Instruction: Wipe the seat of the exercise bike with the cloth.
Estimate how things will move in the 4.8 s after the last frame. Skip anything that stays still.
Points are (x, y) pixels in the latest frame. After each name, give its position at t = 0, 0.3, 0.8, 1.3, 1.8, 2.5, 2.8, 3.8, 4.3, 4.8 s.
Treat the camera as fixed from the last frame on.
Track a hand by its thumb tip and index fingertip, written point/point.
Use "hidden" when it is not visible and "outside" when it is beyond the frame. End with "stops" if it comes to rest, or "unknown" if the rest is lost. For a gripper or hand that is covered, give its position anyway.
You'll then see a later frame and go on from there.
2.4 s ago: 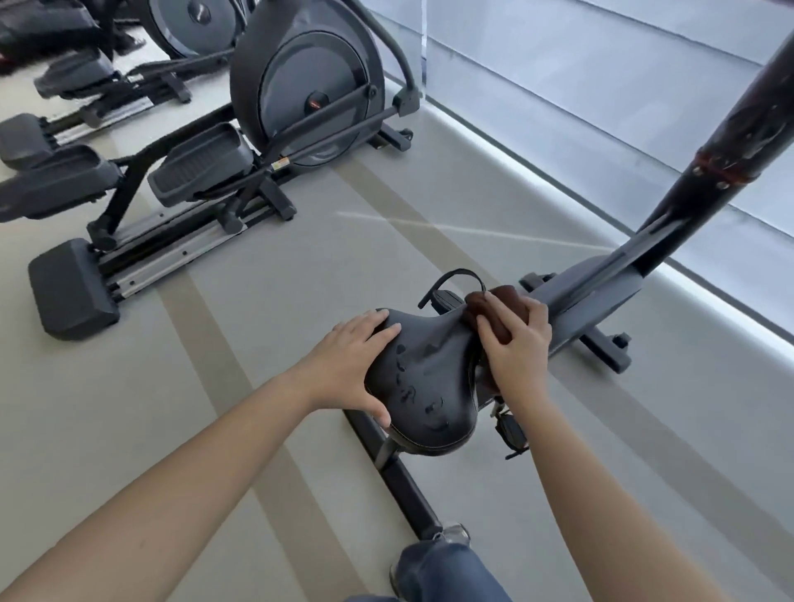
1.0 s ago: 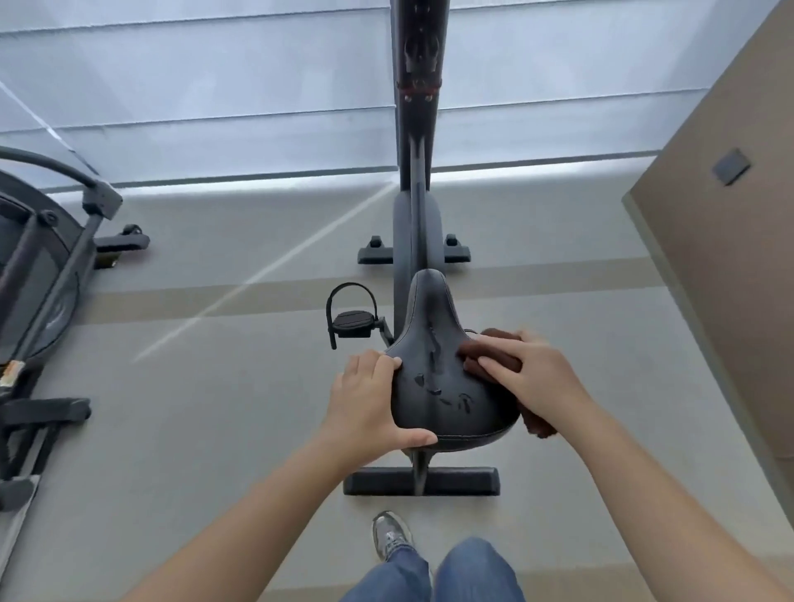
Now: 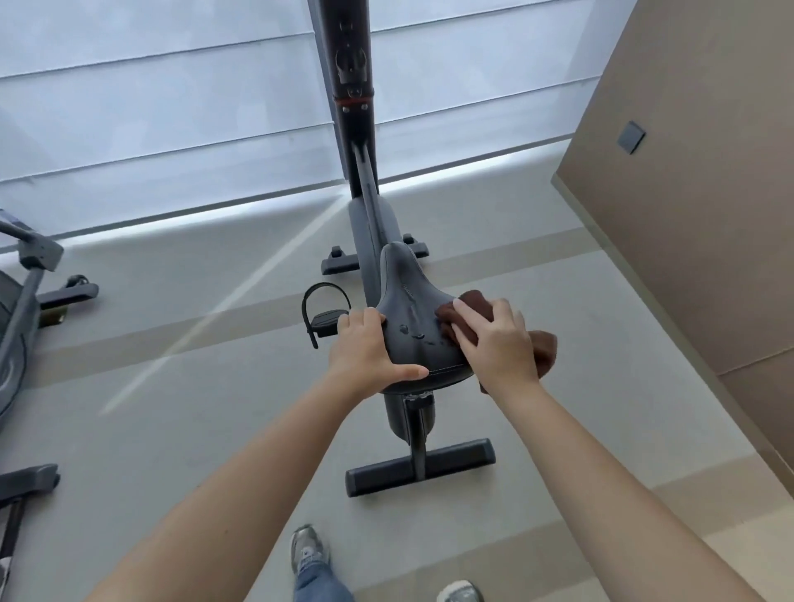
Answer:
brown cloth: (484, 325) (469, 341) (420, 313) (421, 292) (469, 309) (421, 331) (480, 326) (466, 358) (462, 362) (438, 371)
left hand: (428, 369)/(384, 322) (413, 372)/(384, 319) (349, 353)/(356, 301) (372, 303)/(392, 234) (392, 308)/(428, 269) (386, 304)/(423, 268) (390, 304)/(422, 270) stops
right hand: (456, 327)/(457, 304) (458, 312)/(452, 291) (384, 322)/(402, 290) (386, 280)/(397, 255) (441, 286)/(460, 273) (391, 329)/(410, 307) (471, 296)/(494, 291) (491, 312)/(498, 306) (483, 335)/(501, 326) (472, 354)/(491, 347)

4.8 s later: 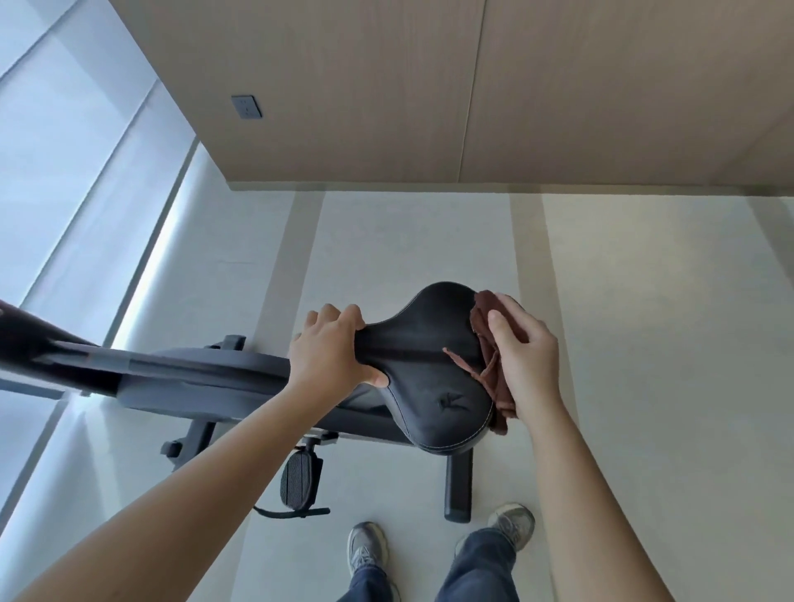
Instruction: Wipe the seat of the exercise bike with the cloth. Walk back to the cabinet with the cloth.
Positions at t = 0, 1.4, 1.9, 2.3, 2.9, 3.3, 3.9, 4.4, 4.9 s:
brown cloth: (493, 354) (430, 395) (455, 421) (472, 452) (694, 601) outside hidden hidden hidden
left hand: (390, 378)/(360, 327) (366, 369)/(361, 319) (353, 365)/(354, 319) (347, 424)/(351, 394) (562, 505)/(590, 477) outside outside unknown
right hand: (491, 311)/(489, 292) (403, 423)/(404, 376) (441, 456)/(434, 407) (446, 483)/(447, 431) (654, 582)/(692, 532) outside unknown

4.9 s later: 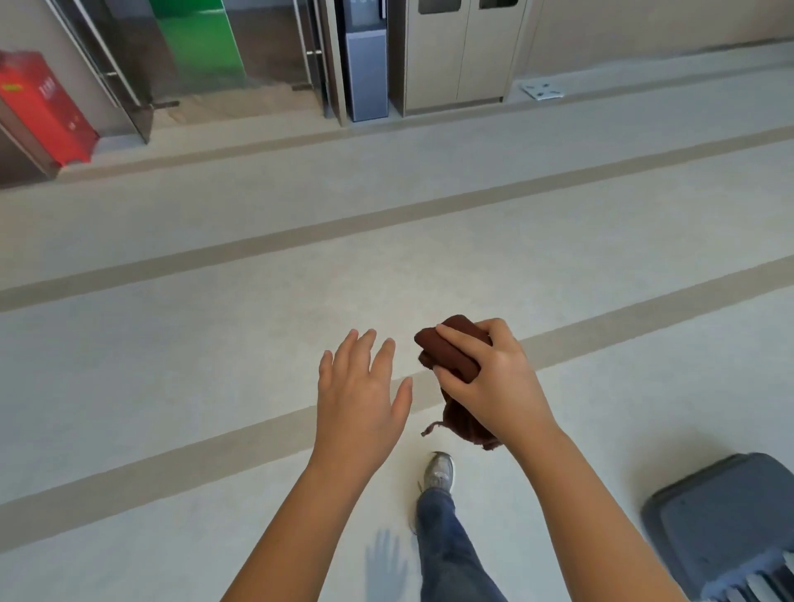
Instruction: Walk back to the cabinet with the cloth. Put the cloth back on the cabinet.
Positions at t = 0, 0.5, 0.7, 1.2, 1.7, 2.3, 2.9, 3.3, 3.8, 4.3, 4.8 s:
brown cloth: (457, 370) (464, 146) (435, 121) (387, 47) (415, 6) outside outside outside outside outside outside
left hand: (408, 372)/(390, 334) (429, 145)/(420, 129) (407, 120)/(399, 106) (354, 45)/(350, 37) (396, 1)/outside outside outside outside outside outside outside
right hand: (438, 365)/(435, 325) (452, 145)/(453, 120) (424, 119)/(424, 98) (379, 42)/(380, 26) (409, 1)/outside outside outside outside outside outside outside

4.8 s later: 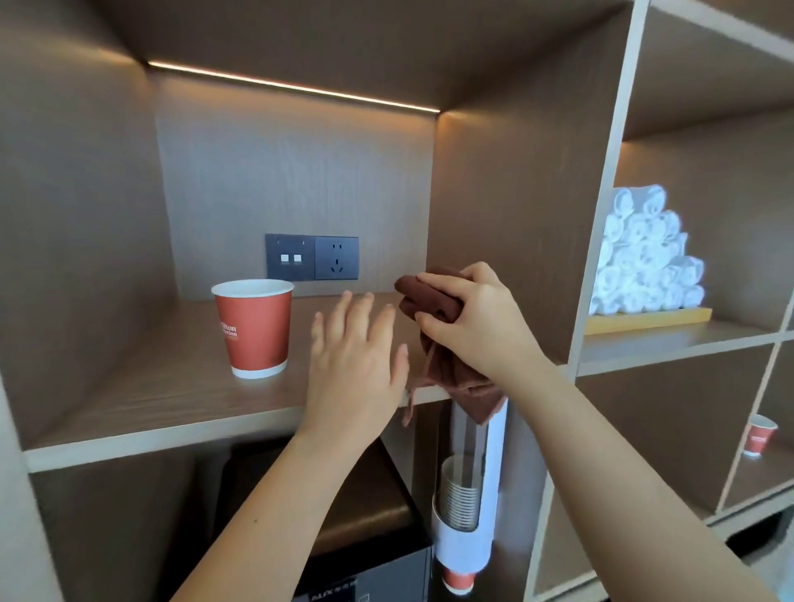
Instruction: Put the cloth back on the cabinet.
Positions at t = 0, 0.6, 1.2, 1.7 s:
brown cloth: (449, 341) (426, 337) (440, 328) (453, 318)
left hand: (401, 341)/(388, 302) (409, 335)/(389, 295) (412, 354)/(391, 319) (408, 356)/(388, 320)
right hand: (419, 314)/(416, 268) (394, 342)/(399, 301) (430, 349)/(424, 315) (429, 332)/(441, 301)

